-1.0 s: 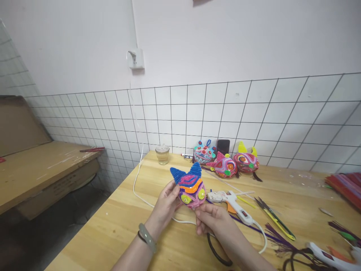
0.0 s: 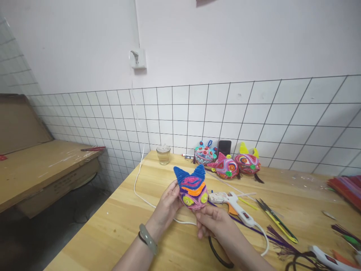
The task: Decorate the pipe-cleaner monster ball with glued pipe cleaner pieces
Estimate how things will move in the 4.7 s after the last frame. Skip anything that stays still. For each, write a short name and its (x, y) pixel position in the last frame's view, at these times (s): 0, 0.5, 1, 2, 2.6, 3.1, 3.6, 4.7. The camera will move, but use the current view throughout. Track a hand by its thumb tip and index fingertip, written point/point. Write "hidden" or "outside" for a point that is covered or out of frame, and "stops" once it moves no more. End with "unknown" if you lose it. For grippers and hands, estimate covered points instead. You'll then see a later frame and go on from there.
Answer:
pipe-cleaner monster ball with blue ears: (193, 190) (193, 190) (193, 189) (195, 187) (195, 187) (200, 207) (198, 212) (201, 195)
left hand: (180, 186)/(188, 179) (188, 193)/(190, 180) (194, 205)/(189, 179) (190, 209)/(186, 178) (193, 211)/(190, 178) (194, 234)/(199, 191) (189, 242)/(201, 199) (201, 211)/(202, 185)
right hand: (194, 213)/(199, 220) (194, 210)/(200, 221) (194, 211)/(198, 220) (206, 202)/(201, 185) (205, 201)/(202, 184) (216, 188)/(197, 190) (219, 188)/(214, 181) (211, 195)/(204, 191)

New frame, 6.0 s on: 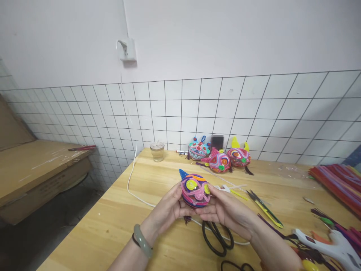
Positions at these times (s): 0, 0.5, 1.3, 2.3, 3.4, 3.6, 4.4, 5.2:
pipe-cleaner monster ball with blue ears: (196, 190) (192, 188) (189, 188) (204, 211) (215, 227) (217, 236) (179, 181) (195, 191)
left hand: (183, 187)/(194, 181) (194, 212)/(191, 179) (198, 207)/(189, 180) (215, 236)/(205, 191) (220, 266)/(221, 207) outside/(227, 220) (167, 176)/(179, 172) (185, 187)/(194, 180)
right hand: (205, 185)/(195, 194) (202, 197)/(196, 181) (202, 194)/(206, 175) (205, 193)/(203, 191) (212, 194)/(206, 187) (215, 190)/(213, 199) (213, 198)/(203, 186) (202, 194)/(202, 179)

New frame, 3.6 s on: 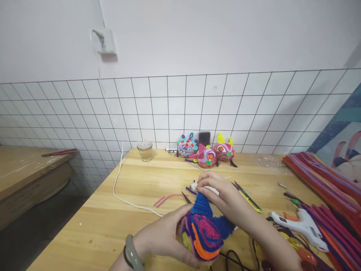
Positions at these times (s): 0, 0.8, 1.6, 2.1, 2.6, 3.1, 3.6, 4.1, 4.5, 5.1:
pipe-cleaner monster ball with blue ears: (202, 232) (167, 181) (182, 189) (179, 187) (174, 183) (169, 183) (171, 184) (175, 187) (165, 179) (144, 172)
left hand: outside/(212, 214) (154, 176)/(167, 171) (172, 186)/(181, 178) (177, 190)/(179, 180) (171, 185)/(172, 179) (173, 188)/(163, 175) (176, 191)/(166, 175) (182, 197)/(173, 176) (168, 183)/(164, 173) (146, 172)/(142, 165)
right hand: (200, 187)/(198, 195) (199, 194)/(190, 183) (189, 192)/(189, 176) (192, 186)/(188, 176) (190, 190)/(188, 179) (187, 193)/(187, 182) (185, 197)/(183, 183) (187, 199)/(179, 185) (224, 166)/(220, 156) (211, 175)/(206, 171)

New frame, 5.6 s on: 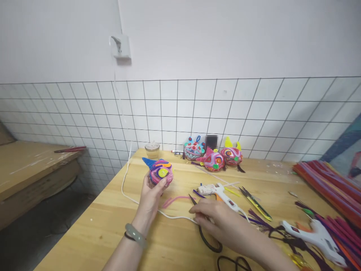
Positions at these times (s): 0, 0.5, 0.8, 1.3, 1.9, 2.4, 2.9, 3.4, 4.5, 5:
pipe-cleaner monster ball with blue ears: (161, 173) (160, 174) (160, 173) (165, 176) (171, 181) (185, 193) (193, 205) (194, 208) (191, 204) (188, 202)
short yellow pipe cleaner piece: (232, 192) (232, 192) (232, 192) (232, 192) (241, 192) (192, 192) (190, 198) stops
left hand: (165, 177)/(158, 168) (160, 175)/(160, 167) (160, 175)/(159, 165) (166, 178)/(165, 170) (173, 183)/(167, 171) (185, 196)/(183, 181) (193, 211)/(194, 190) (193, 213)/(195, 193) (194, 211)/(191, 190) (194, 210)/(189, 188)
right hand: (198, 216)/(190, 220) (203, 260)/(193, 255) (219, 249)/(211, 254) (229, 192)/(231, 194) (248, 192)/(247, 199) (211, 191)/(200, 192) (207, 196)/(194, 190) (210, 196)/(195, 195) (201, 199)/(195, 201) (199, 198)/(199, 205)

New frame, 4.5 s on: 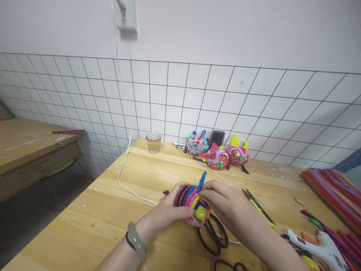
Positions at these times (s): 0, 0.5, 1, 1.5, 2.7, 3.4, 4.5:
short yellow pipe cleaner piece: (196, 200) (195, 200) (194, 200) (193, 200) (192, 198) (195, 197) (194, 192)
left hand: (197, 212)/(193, 188) (197, 211)/(191, 186) (197, 213)/(189, 185) (196, 212)/(189, 185) (192, 207)/(190, 184) (194, 207)/(190, 186) (191, 201)/(187, 183)
right hand: (205, 200)/(198, 200) (203, 199)/(202, 206) (204, 199)/(199, 204) (204, 201)/(199, 208) (208, 201)/(194, 198) (205, 201)/(196, 198) (207, 196)/(198, 185)

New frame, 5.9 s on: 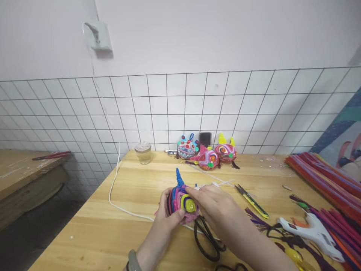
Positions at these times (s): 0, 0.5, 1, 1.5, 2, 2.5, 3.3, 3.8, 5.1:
pipe-cleaner monster ball with blue ears: (183, 202) (178, 196) (154, 183) (155, 183) (156, 185) (154, 186) (156, 186) (152, 181) (153, 183)
short yellow pipe cleaner piece: (184, 199) (197, 175) (223, 183) hidden hidden hidden hidden hidden hidden
white hot glue gun with orange trigger: hidden (212, 191) (212, 191) (213, 184) (192, 178) (193, 172) (192, 173) (210, 192) (197, 203)
long purple pipe cleaner: hidden (216, 205) (216, 205) (216, 205) (186, 194) (182, 187) (185, 211) (190, 209) (190, 209)
left hand: (183, 208)/(177, 191) (177, 196)/(174, 186) (157, 181)/(152, 175) (155, 182)/(152, 177) (146, 185)/(162, 178) (144, 184)/(160, 181) (147, 185)/(166, 183) (153, 183)/(145, 175) (159, 192)/(146, 172)
right hand: (200, 202)/(185, 189) (212, 180)/(202, 176) (228, 185)/(227, 189) (213, 189)/(220, 194) (201, 184)/(203, 193) (202, 180)/(205, 189) (200, 181)/(206, 188) (209, 190)/(205, 189) (203, 210)/(201, 200)

